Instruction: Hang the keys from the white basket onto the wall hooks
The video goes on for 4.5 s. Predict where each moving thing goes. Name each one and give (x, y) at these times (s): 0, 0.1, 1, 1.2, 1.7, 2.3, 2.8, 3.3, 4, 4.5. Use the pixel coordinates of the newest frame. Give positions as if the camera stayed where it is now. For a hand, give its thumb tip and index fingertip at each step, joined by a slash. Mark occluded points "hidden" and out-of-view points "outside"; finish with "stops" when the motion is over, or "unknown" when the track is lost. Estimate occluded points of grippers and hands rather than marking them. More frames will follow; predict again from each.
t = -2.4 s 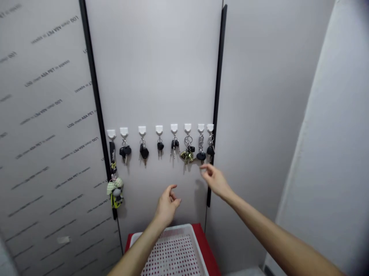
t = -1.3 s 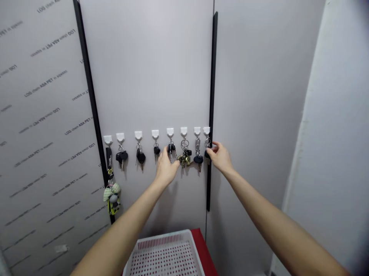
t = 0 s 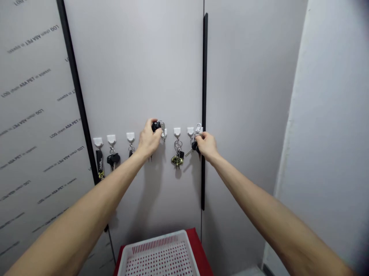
lanyard keychain with green charms: (101, 172) (101, 172) (101, 172) (101, 172) (101, 172) (101, 172) (101, 172) (101, 172) (101, 172) (82, 198)
bunch of wide black-headed keys: (114, 159) (114, 159) (114, 159) (114, 159) (114, 159) (114, 159) (114, 159) (114, 156) (115, 138) (86, 158)
keys with round black heads: (131, 153) (131, 153) (131, 153) (131, 153) (131, 153) (131, 153) (131, 153) (126, 156) (126, 145) (132, 150)
small pair of black keys: (149, 152) (149, 152) (149, 152) (149, 152) (145, 139) (144, 133) (139, 271) outside stops
splayed bunch of black keys: (157, 126) (164, 139) (149, 264) (149, 264) (149, 264) (149, 264) hidden hidden hidden hidden
key bunch with brass charm: (178, 157) (178, 157) (178, 157) (176, 157) (177, 152) (158, 223) (154, 266) stops
left hand: (161, 132)/(158, 123) (167, 142)/(164, 132) (146, 216)/(147, 202) (143, 176)/(139, 165) (147, 140)/(148, 143) (143, 135)/(143, 140) (133, 271)/(139, 267) (111, 161)/(111, 149) (105, 148)/(114, 144) (92, 160)/(91, 156)
right hand: (197, 136)/(195, 138) (195, 134)/(192, 136) (177, 168)/(177, 161) (176, 154)/(180, 148) (175, 145)/(176, 149) (161, 212)/(162, 217) (151, 229)/(150, 233) (129, 157)/(132, 149) (129, 142)/(127, 138) (129, 140)/(130, 140)

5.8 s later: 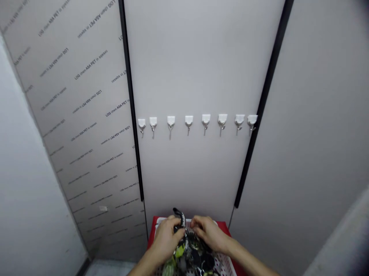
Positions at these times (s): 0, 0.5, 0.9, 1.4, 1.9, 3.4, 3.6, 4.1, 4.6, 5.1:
lanyard keychain with green charms: (178, 247) (169, 252) (169, 252) (166, 260) (177, 242) (139, 173) (139, 170) (142, 172) stops
bunch of wide black-headed keys: hidden hidden hidden hidden hidden (153, 245) (153, 245) (165, 241) (166, 227) (161, 222)
left hand: (182, 229)/(184, 233) (179, 170)/(183, 189) (185, 157)/(190, 182) (181, 235)/(180, 236) (188, 221)/(191, 225) (143, 143)/(144, 147) (138, 158)/(136, 151) (163, 238)/(169, 233) (162, 228)/(166, 228) (156, 216)/(160, 215)
right hand: (196, 228)/(192, 231) (203, 169)/(202, 190) (207, 157)/(207, 179) (196, 238)/(190, 231) (185, 207)/(184, 204) (138, 137)/(141, 142) (143, 156)/(145, 158) (180, 245)/(177, 240) (172, 241)/(168, 233) (170, 213)/(167, 219)

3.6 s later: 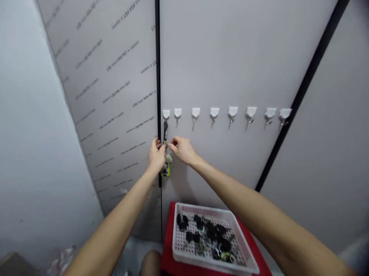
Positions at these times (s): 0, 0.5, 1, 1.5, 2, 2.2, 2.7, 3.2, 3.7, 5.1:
bunch of wide black-headed keys: (182, 222) (187, 221) (188, 210) (185, 205) (183, 195) (185, 185) (175, 129) (177, 131) stops
splayed bunch of black keys: hidden hidden hidden hidden hidden hidden hidden hidden (197, 223) (193, 126)
left hand: (164, 146)/(162, 140) (184, 219)/(188, 216) (184, 211)/(187, 211) (180, 199)/(183, 199) (175, 192)/(176, 189) (176, 181)/(176, 177) (181, 127)/(181, 133) (183, 152)/(183, 154) (193, 226)/(198, 217) (197, 128)/(196, 127)
right hand: (169, 145)/(171, 147) (200, 227)/(196, 223) (193, 222)/(189, 216) (192, 199)/(188, 203) (188, 199)/(187, 201) (191, 180)/(191, 183) (180, 121)/(177, 120) (187, 138)/(183, 134) (206, 226)/(200, 220) (199, 119)/(198, 118)

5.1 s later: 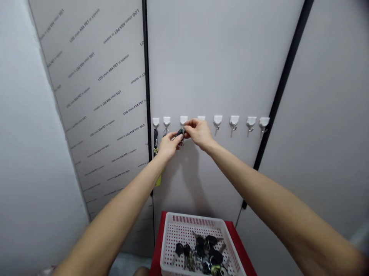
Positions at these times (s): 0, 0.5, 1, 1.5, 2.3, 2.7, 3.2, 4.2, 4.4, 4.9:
keys with round black heads: hidden hidden hidden hidden (197, 155) (204, 151) (199, 139) (199, 142) stops
key bunch with brass charm: hidden hidden hidden hidden (204, 238) (204, 238) (204, 238) (200, 240) (199, 240) (193, 211)
left hand: (183, 136)/(183, 135) (184, 149)/(182, 147) (195, 249)/(197, 239) (202, 244)/(200, 224) (201, 158)/(202, 152) (196, 152)/(196, 142) (199, 142)/(202, 147) (194, 241)/(198, 232) (196, 243)/(199, 234) (194, 204)/(193, 200)
right hand: (185, 128)/(184, 126) (190, 137)/(185, 132) (209, 251)/(200, 240) (203, 234)/(204, 235) (206, 153)/(206, 155) (206, 145)/(209, 147) (204, 127)/(201, 128) (203, 249)/(199, 236) (204, 236)/(203, 233) (201, 220)/(196, 215)

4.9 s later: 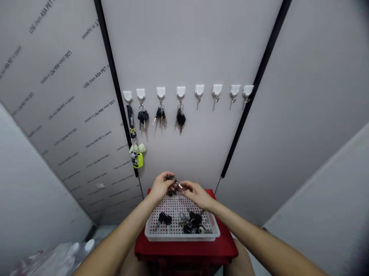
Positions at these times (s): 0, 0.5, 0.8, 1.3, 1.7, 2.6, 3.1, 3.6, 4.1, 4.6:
key bunch with brass charm: (174, 186) (184, 171) (198, 135) (196, 121) stops
black keys with metal clip: (193, 219) (193, 219) (193, 219) (193, 219) (193, 219) (193, 220) (191, 189) (212, 128) (211, 124) (211, 124)
left hand: (175, 180)/(175, 176) (177, 165)/(174, 163) (199, 132)/(197, 123) (195, 128)/(193, 121) (183, 194)/(185, 191) (182, 221)/(185, 222) (195, 177)/(193, 180) (212, 135)/(212, 125) (204, 148)/(204, 137) (165, 228)/(169, 223)
right hand: (182, 192)/(177, 189) (189, 162)/(191, 164) (201, 119)/(203, 121) (204, 105)/(204, 103) (202, 200)/(196, 196) (197, 215)/(193, 216) (192, 184)/(188, 183) (218, 113)/(214, 116) (217, 119)/(216, 116) (187, 223)/(181, 216)

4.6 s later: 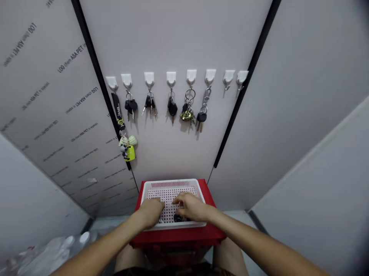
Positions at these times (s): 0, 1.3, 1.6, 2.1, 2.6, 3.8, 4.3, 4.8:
small pair of black keys: hidden (192, 170) (220, 132) (224, 98) stops
black keys on silver ring: (179, 218) (179, 218) (179, 218) (179, 218) (191, 217) (206, 165) (242, 104) (237, 106)
left hand: (157, 218)/(162, 213) (192, 163)/(190, 161) (217, 131)/(218, 127) (221, 125)/(222, 116) (182, 219)/(184, 211) (204, 162)/(203, 165) (239, 128)/(238, 122) (206, 151)/(205, 144)
right hand: (178, 212)/(173, 206) (196, 164)/(193, 166) (222, 125)/(221, 129) (231, 89)/(230, 93) (197, 209)/(191, 203) (210, 156)/(209, 158) (252, 85)/(252, 86) (237, 110)/(235, 106)

